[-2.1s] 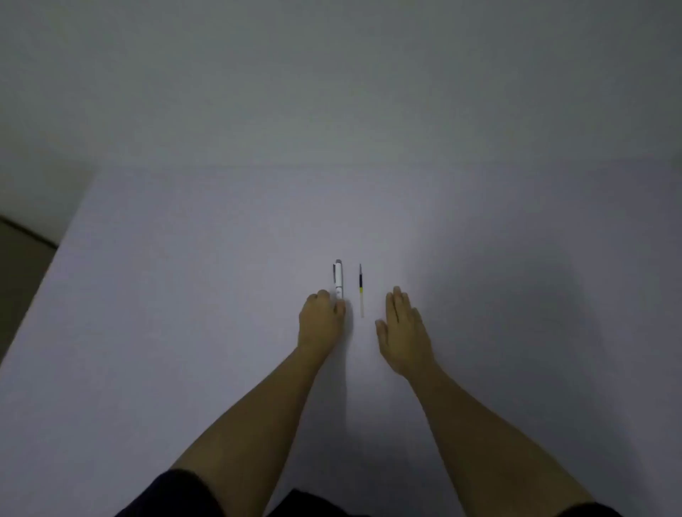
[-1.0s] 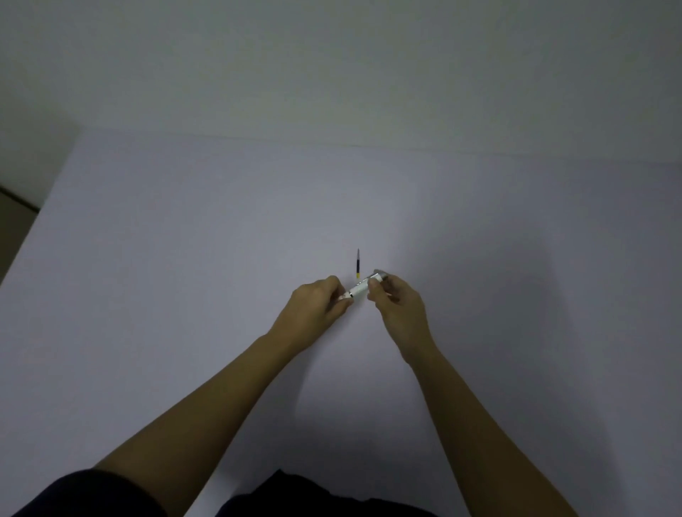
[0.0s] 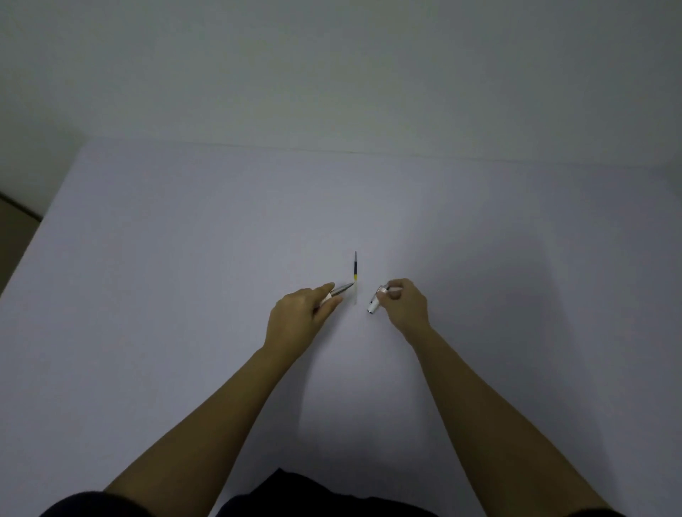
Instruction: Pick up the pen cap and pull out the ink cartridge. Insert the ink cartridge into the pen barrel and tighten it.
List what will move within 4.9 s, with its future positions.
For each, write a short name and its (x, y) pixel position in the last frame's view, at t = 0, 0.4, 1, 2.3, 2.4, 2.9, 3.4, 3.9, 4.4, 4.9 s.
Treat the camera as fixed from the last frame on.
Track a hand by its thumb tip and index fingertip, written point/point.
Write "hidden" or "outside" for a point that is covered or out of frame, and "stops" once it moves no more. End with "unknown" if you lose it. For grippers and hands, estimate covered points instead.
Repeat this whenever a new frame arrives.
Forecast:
white pen barrel: (324, 300) (322, 291) (322, 292) (338, 286) (337, 284) (335, 282) stops
metal pen tip section: (343, 288) (340, 279) (354, 283) (373, 284) (372, 280) (363, 282) (364, 281) (374, 277) (368, 280) (367, 274)
left hand: (337, 293)/(331, 278) (335, 284)/(328, 271) (332, 290)/(332, 286) (345, 289)/(341, 285) (343, 287)/(340, 284) (340, 286)/(335, 285) (341, 285)/(338, 283) (340, 283)/(338, 283) stops
right hand: (382, 292)/(384, 289) (383, 289)/(387, 285) (363, 258)/(362, 269) (369, 285)/(366, 281) (366, 290)/(362, 274) (360, 279)/(359, 277) (363, 282)/(366, 280) (359, 282)/(364, 267) (367, 276)/(370, 278) (365, 266)/(365, 265)

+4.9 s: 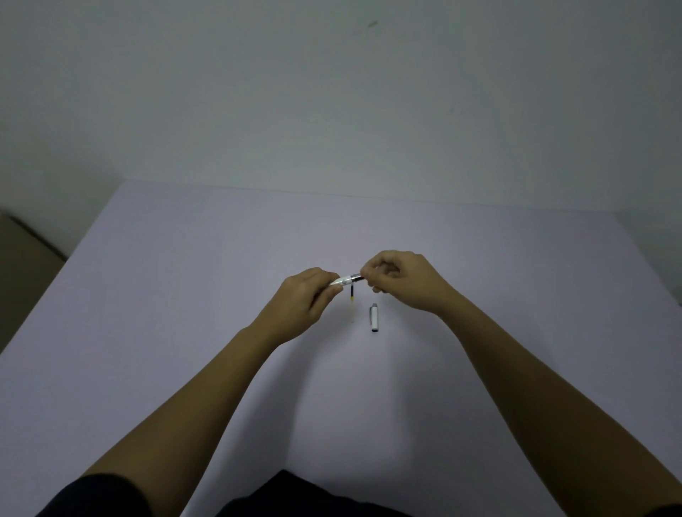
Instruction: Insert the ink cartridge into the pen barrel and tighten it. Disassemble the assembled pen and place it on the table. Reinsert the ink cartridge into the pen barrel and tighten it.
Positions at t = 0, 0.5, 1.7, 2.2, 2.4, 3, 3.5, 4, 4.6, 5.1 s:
white pen barrel: (335, 284) (331, 283) (330, 282) (335, 286) (330, 291) (315, 269) (312, 268) (307, 270) stops
metal pen tip section: (362, 277) (377, 258) (384, 315) stops
white ink cartridge: hidden (355, 272) (349, 275) (351, 277) (359, 271) (362, 297) (360, 303) hidden hidden hidden
left hand: (337, 284)/(339, 284) (332, 284)/(334, 284) (334, 281)/(335, 285) (338, 284)/(340, 287) (334, 290)/(329, 299) (321, 265)/(311, 283) (319, 264)/(304, 285) (314, 265)/(303, 284) stops
right hand: (361, 273)/(360, 273) (378, 260)/(385, 249) (386, 314)/(390, 308) (358, 279)/(350, 278) (370, 264)/(364, 262) (359, 281)/(365, 285) (359, 286)/(364, 293) (352, 294)/(354, 293) (351, 296)/(352, 293) (360, 290)/(359, 286)

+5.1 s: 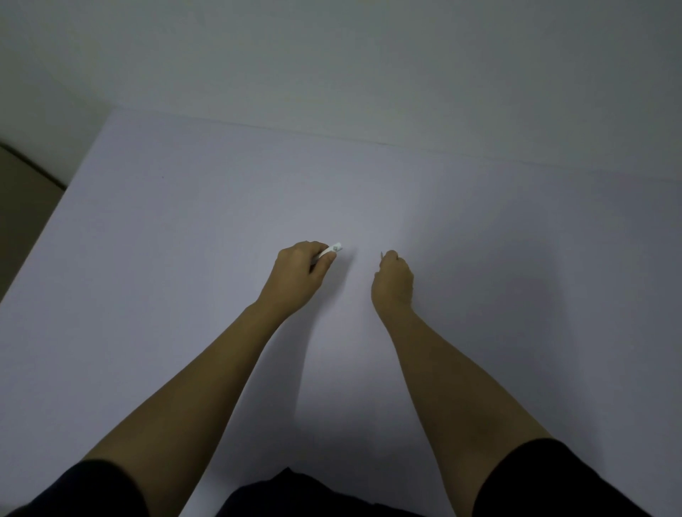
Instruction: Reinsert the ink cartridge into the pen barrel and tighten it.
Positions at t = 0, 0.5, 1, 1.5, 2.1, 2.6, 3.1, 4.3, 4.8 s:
white pen barrel: (326, 253) (323, 257) (343, 265) (355, 273) (369, 263) (365, 252) (361, 256) (360, 283) (363, 283)
metal pen tip section: (413, 307) (413, 307) (413, 307) (413, 307) (413, 307) (413, 307) (421, 301) (444, 272) (436, 279)
clear ink cartridge with black and yellow bands: (380, 264) (367, 253) (409, 251) (417, 261) (398, 254) (388, 242) (383, 248) (387, 281) (391, 281)
left hand: (333, 247)/(323, 265) (329, 253)/(324, 264) (350, 267)/(354, 265) (356, 274)/(364, 266) (367, 266)/(376, 258) (365, 252)/(376, 250) (359, 260)/(367, 256) (356, 284)/(365, 280) (359, 283)/(367, 278)
right hand: (389, 269)/(388, 262) (366, 245)/(366, 241) (418, 244)/(418, 240) (427, 250)/(425, 246) (415, 256)/(403, 248) (415, 294)/(420, 290) (419, 293)/(420, 288) (445, 260)/(446, 249) (435, 263)/(437, 253)

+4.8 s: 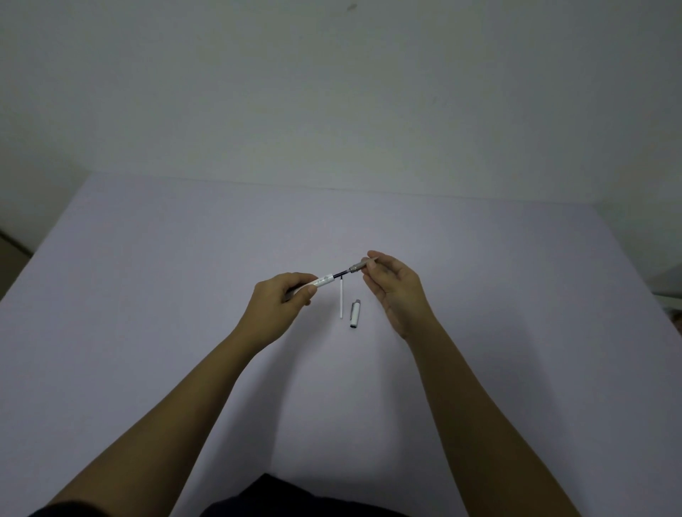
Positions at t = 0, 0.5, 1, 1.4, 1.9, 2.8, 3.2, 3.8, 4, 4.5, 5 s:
metal pen tip section: (362, 264) (352, 270) (353, 271) (348, 271) (351, 266) (350, 267) (351, 268) (346, 270) (350, 270) (347, 272) (338, 262)
left hand: (311, 284)/(318, 280) (316, 282)/(325, 277) (317, 280)/(324, 268) (313, 278)/(322, 269) (310, 274)/(322, 264) (312, 274)/(324, 266) (313, 274)/(324, 266) (314, 276)/(325, 266) (313, 275)/(325, 266) (314, 278)/(325, 267) (307, 272)/(316, 263)
right hand: (369, 263)/(369, 255) (355, 270)/(353, 262) (352, 257)/(358, 266) (346, 268)/(349, 267) (344, 271)/(348, 256) (347, 270)/(352, 262) (347, 270)/(346, 267) (349, 262)/(346, 267) (350, 265)/(346, 267) (348, 256)/(350, 277) (348, 253)/(341, 250)

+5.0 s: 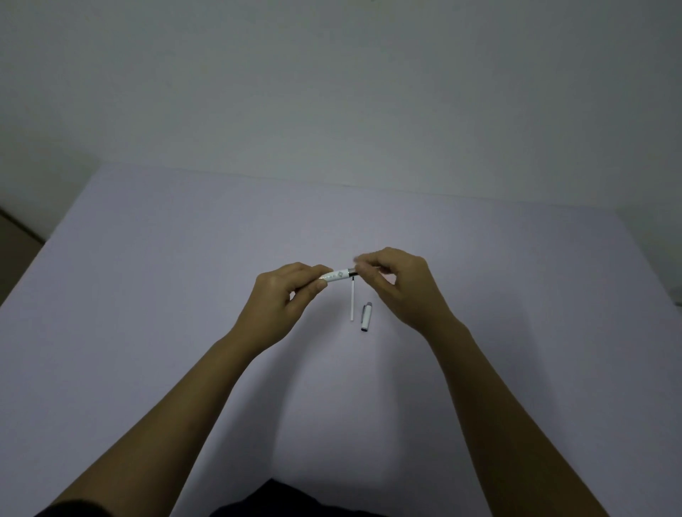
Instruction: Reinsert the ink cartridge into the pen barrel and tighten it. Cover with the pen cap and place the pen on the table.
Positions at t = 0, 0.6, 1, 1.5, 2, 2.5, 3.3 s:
white pen barrel: (327, 277) (314, 274) (310, 280) (302, 281) (310, 277) (325, 299) (325, 299)
white pen cap with clip: (367, 317) (365, 314) (370, 274) (366, 257) (346, 262) (330, 277) (326, 276)
metal pen tip section: (357, 271) (347, 265) (343, 271) (335, 269) hidden hidden hidden
left hand: (323, 278)/(332, 269) (309, 275)/(318, 266) (304, 282)/(314, 273) (299, 283)/(308, 273) (305, 280)/(311, 270) (324, 300)/(316, 320) (333, 302)/(323, 312)
right hand: (366, 259)/(358, 255) (363, 311)/(372, 303) (372, 269)/(373, 267) (372, 254)/(370, 251) (347, 258)/(343, 258) (369, 283)/(374, 276) (366, 314)/(374, 290)

